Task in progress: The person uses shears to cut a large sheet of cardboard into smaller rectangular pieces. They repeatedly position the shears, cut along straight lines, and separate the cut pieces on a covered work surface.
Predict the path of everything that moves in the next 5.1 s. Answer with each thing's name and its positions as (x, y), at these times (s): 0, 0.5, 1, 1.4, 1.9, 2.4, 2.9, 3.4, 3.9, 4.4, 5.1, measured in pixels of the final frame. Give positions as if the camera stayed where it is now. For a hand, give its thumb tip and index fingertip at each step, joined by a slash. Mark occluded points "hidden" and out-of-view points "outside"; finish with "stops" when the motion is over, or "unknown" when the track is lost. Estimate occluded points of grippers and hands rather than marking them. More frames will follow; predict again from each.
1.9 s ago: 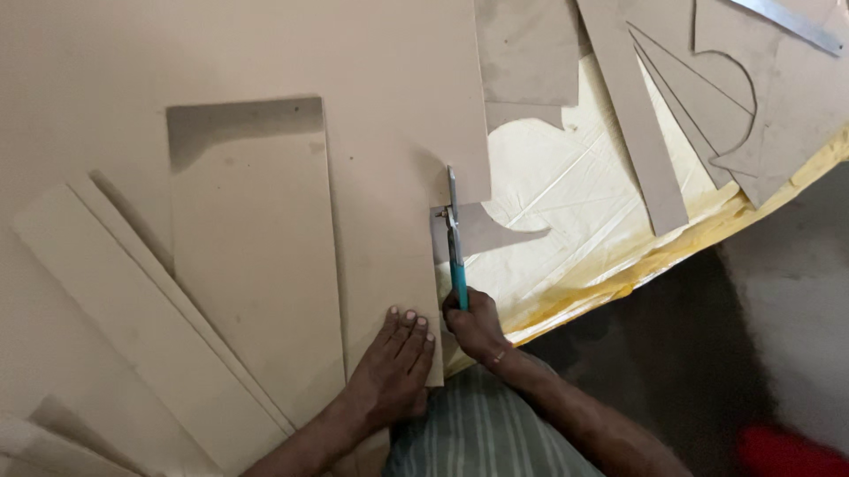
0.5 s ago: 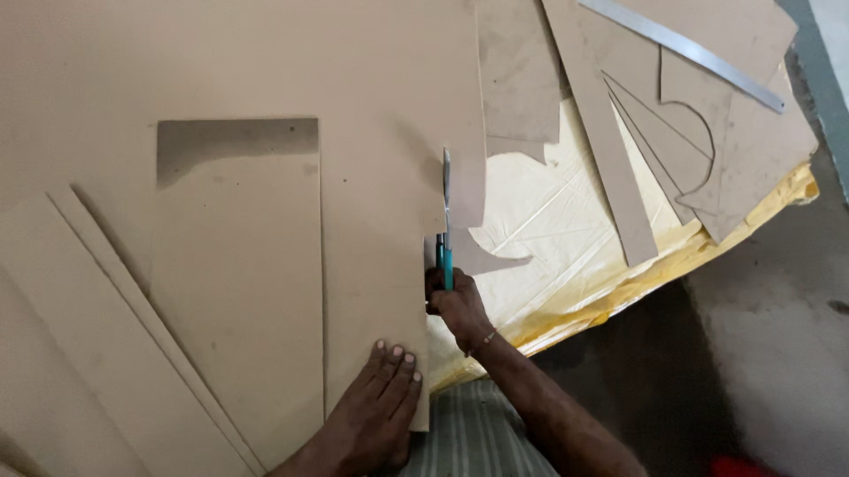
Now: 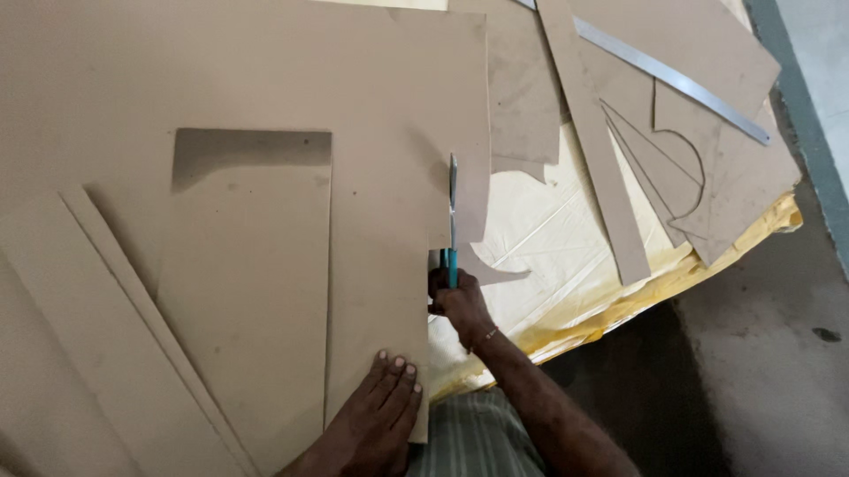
teal-handled metal shears: (452, 225) (455, 209) (453, 201) (454, 188) (456, 174) (455, 169) (461, 157) (469, 121) (469, 118) (467, 109) (470, 94)
large cardboard sheet: (225, 212) (223, 214) (217, 214) (219, 217) (217, 214) (211, 215) (207, 219) (199, 216) (200, 216) (200, 213) (192, 219)
left hand: (408, 428)/(415, 389) (409, 423)/(415, 386) (409, 427)/(415, 389) (408, 427)/(416, 389) (409, 420)/(413, 388) (413, 413)/(412, 388) (415, 407)/(415, 386) (419, 408)/(419, 386) (425, 384)/(427, 369) (431, 379)/(433, 363) (435, 375)/(435, 362)
right hand: (438, 291)/(433, 282) (441, 282)/(435, 273) (440, 263)/(431, 265) (435, 249)/(435, 258) (437, 235)/(441, 234) (429, 226)/(436, 226) (441, 211)/(444, 220) (443, 185)/(448, 193) (444, 179)/(442, 184) (437, 163)/(444, 172) (433, 141)/(461, 133)

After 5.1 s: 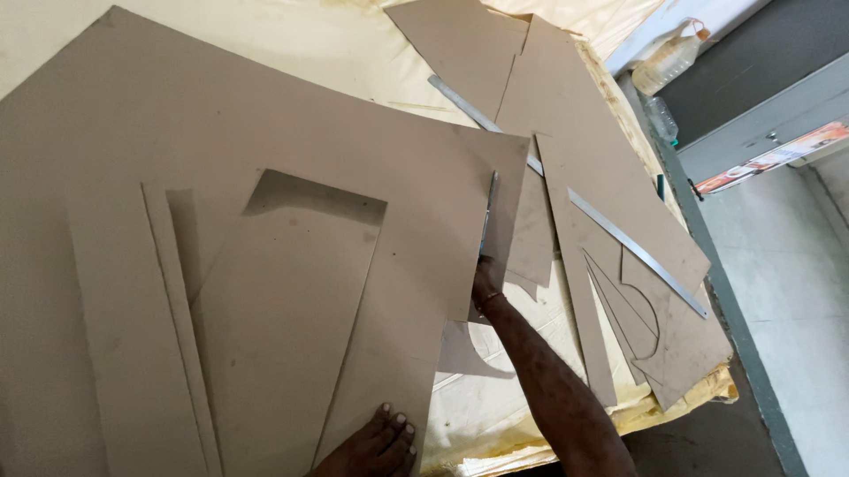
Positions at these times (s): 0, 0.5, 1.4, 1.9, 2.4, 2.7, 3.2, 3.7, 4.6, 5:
teal-handled metal shears: (487, 220) (496, 205) (495, 231) (489, 232) (505, 207) (503, 206) (504, 216) (514, 193) (517, 181) (515, 171)
left hand: (409, 462)/(411, 448) (410, 464)/(411, 447) (447, 350)/(463, 281) (451, 344)/(459, 291) (453, 336)/(462, 290) (452, 340)/(467, 291) stops
right hand: (452, 246)/(472, 247) (465, 235)/(469, 243) (453, 265)/(452, 258) (454, 273)/(464, 265) (472, 248)/(473, 251) (467, 251)/(470, 249) (466, 279)/(468, 268) (481, 237)/(486, 240) (489, 222)/(488, 227) (481, 209)/(481, 211)

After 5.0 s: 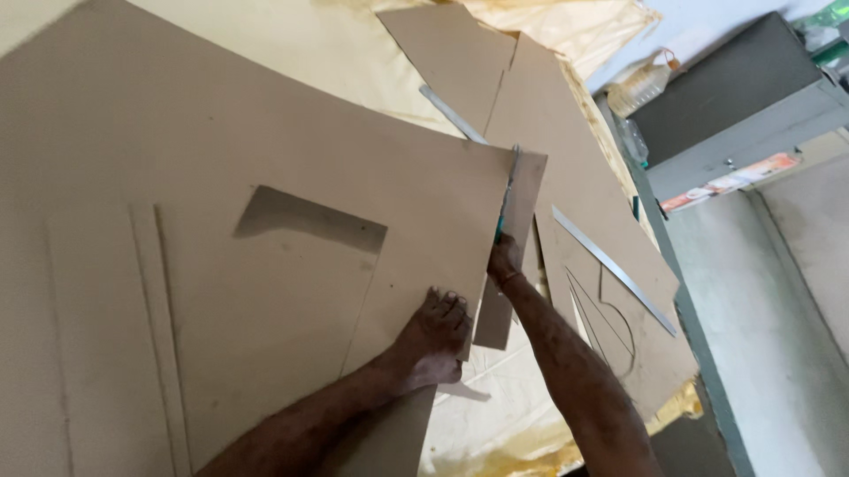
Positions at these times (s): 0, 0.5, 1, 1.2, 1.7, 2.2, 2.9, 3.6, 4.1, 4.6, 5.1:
teal-handled metal shears: (508, 193) (497, 261) (496, 270) (491, 268) (458, 233) (449, 295) (433, 410) (477, 454) (469, 460) (453, 451) (450, 453)
large cardboard sheet: (239, 265) (207, 262) (160, 334) (127, 401) (139, 395) (192, 296) (264, 305) (352, 354) (357, 379) (359, 386) (360, 385)
left hand: (450, 365)/(460, 316) (415, 361)/(416, 303) (357, 403)/(358, 369) (353, 467)/(352, 426) outside/(353, 451) outside/(344, 446) outside outside/(380, 473) outside/(385, 476) stops
right hand: (474, 229)/(474, 231) (486, 301)/(483, 297) (479, 309)/(473, 300) (473, 290)/(468, 287) (443, 265)/(447, 266) (453, 314)/(460, 312) (443, 462)/(431, 461) (547, 471)/outside (543, 473)/outside (530, 472)/outside (527, 474)/outside

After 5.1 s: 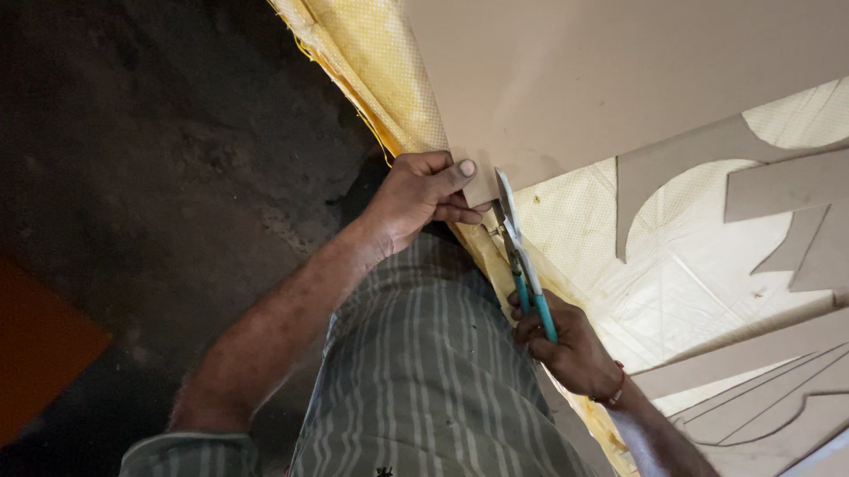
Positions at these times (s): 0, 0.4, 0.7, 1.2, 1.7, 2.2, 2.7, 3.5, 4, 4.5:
teal-handled metal shears: (520, 252) (518, 253) (516, 257) (516, 263) (510, 252) (509, 239) (509, 229) (503, 203) (492, 161) (488, 145)
large cardboard sheet: (584, 73) (589, 63) (594, 63) (604, 30) (594, 22) outside outside outside outside outside
left hand: (467, 164)/(479, 180) (465, 161)/(478, 179) (458, 139)/(478, 175) (454, 105)/(471, 131) (454, 111)/(469, 142) (456, 111)/(471, 147) (434, 56)/(452, 101) (421, 33)/(444, 77) (420, 3)/(440, 52) (422, 19)/(433, 70)
right hand: (540, 350)/(525, 344) (538, 344)/(528, 340) (530, 337)/(522, 329) (532, 355)/(515, 330) (518, 328)/(515, 322) (520, 319)/(519, 311) (520, 314)/(511, 298) (514, 297)/(507, 284) (497, 275)/(480, 240) (481, 244)/(481, 216)

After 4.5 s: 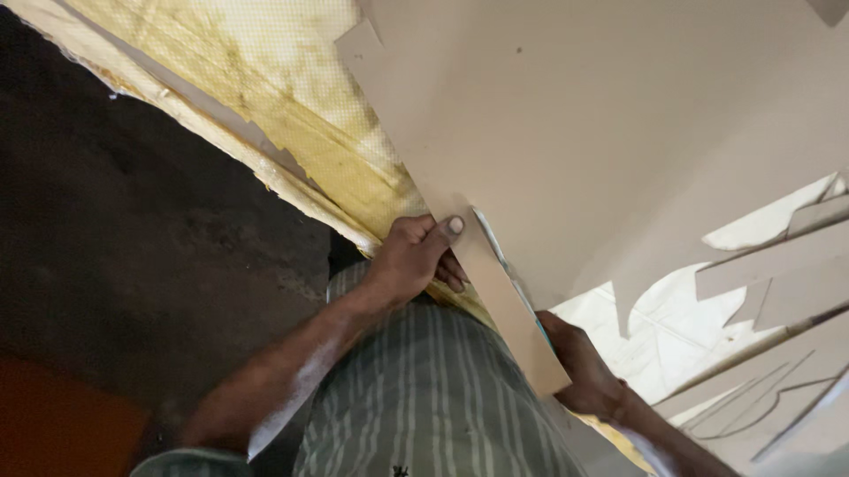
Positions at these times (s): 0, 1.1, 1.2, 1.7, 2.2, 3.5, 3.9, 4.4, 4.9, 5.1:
teal-handled metal shears: (511, 274) (507, 266) (501, 253) (499, 253) (478, 227) (459, 179) (452, 159) (440, 135) (431, 109) (532, 165)
large cardboard sheet: (604, 126) (608, 89) (606, 91) (608, 71) (600, 63) (598, 11) outside outside outside outside
long narrow cardboard strip: hidden hidden hidden hidden hidden (463, 240) (455, 227) (456, 228) (412, 240) (407, 125)
left hand: (457, 221)/(467, 244) (434, 180)/(447, 207) (432, 179)/(442, 212) (402, 137)/(428, 175) (400, 127)/(419, 163) (367, 78)/(385, 125) (362, 73)/(382, 121) (357, 63)/(379, 109) (263, 71)/(297, 74) (177, 83)/(223, 87)
right hand: (523, 362)/(516, 333) (514, 337)/(504, 310) (517, 338)/(505, 312) (504, 327)/(499, 314) (488, 305)/(486, 297) (474, 263)/(461, 252) (481, 254)/(472, 240) (480, 228)/(475, 230) (478, 219)/(469, 207) (501, 265)/(494, 244)

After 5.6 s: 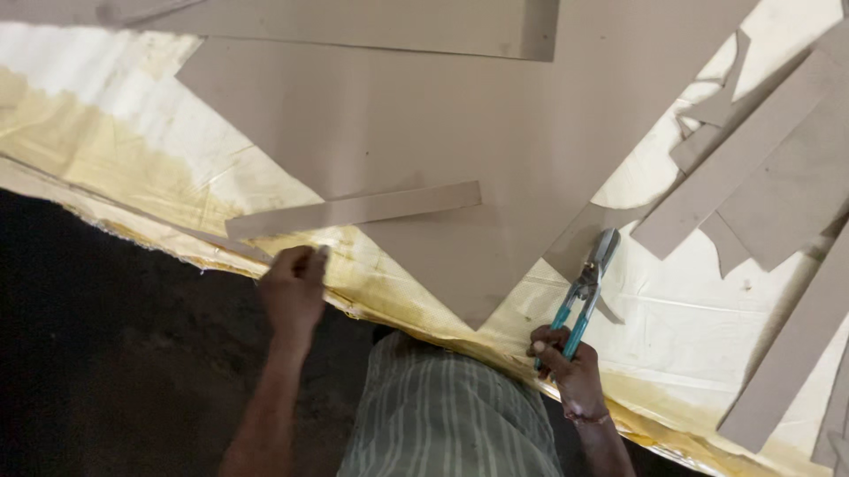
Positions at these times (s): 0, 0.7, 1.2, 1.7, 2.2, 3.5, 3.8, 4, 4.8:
teal-handled metal shears: (582, 291) (485, 294) (484, 289) (478, 288) (469, 289) (470, 305) (471, 292) (470, 295) (596, 222)
long narrow cardboard strip: (356, 211) (364, 202) (372, 213) (393, 215) (404, 211) (405, 214) (405, 219) (373, 221) (386, 228)
left hand: (329, 247)/(319, 244) (400, 203)/(417, 184) (423, 216)/(431, 181) (448, 218)/(438, 189) (452, 217)/(437, 193) (455, 226)/(440, 202) (455, 231)/(442, 204) (455, 234)/(444, 207) (432, 253)/(436, 214)
right hand: (540, 343)/(536, 337) (478, 360)/(479, 351) (481, 359)/(478, 345) (479, 354)/(476, 334) (471, 335)/(474, 343) (480, 363)/(476, 358) (484, 360)/(475, 339) (483, 355)/(479, 348) (537, 268)/(532, 272)

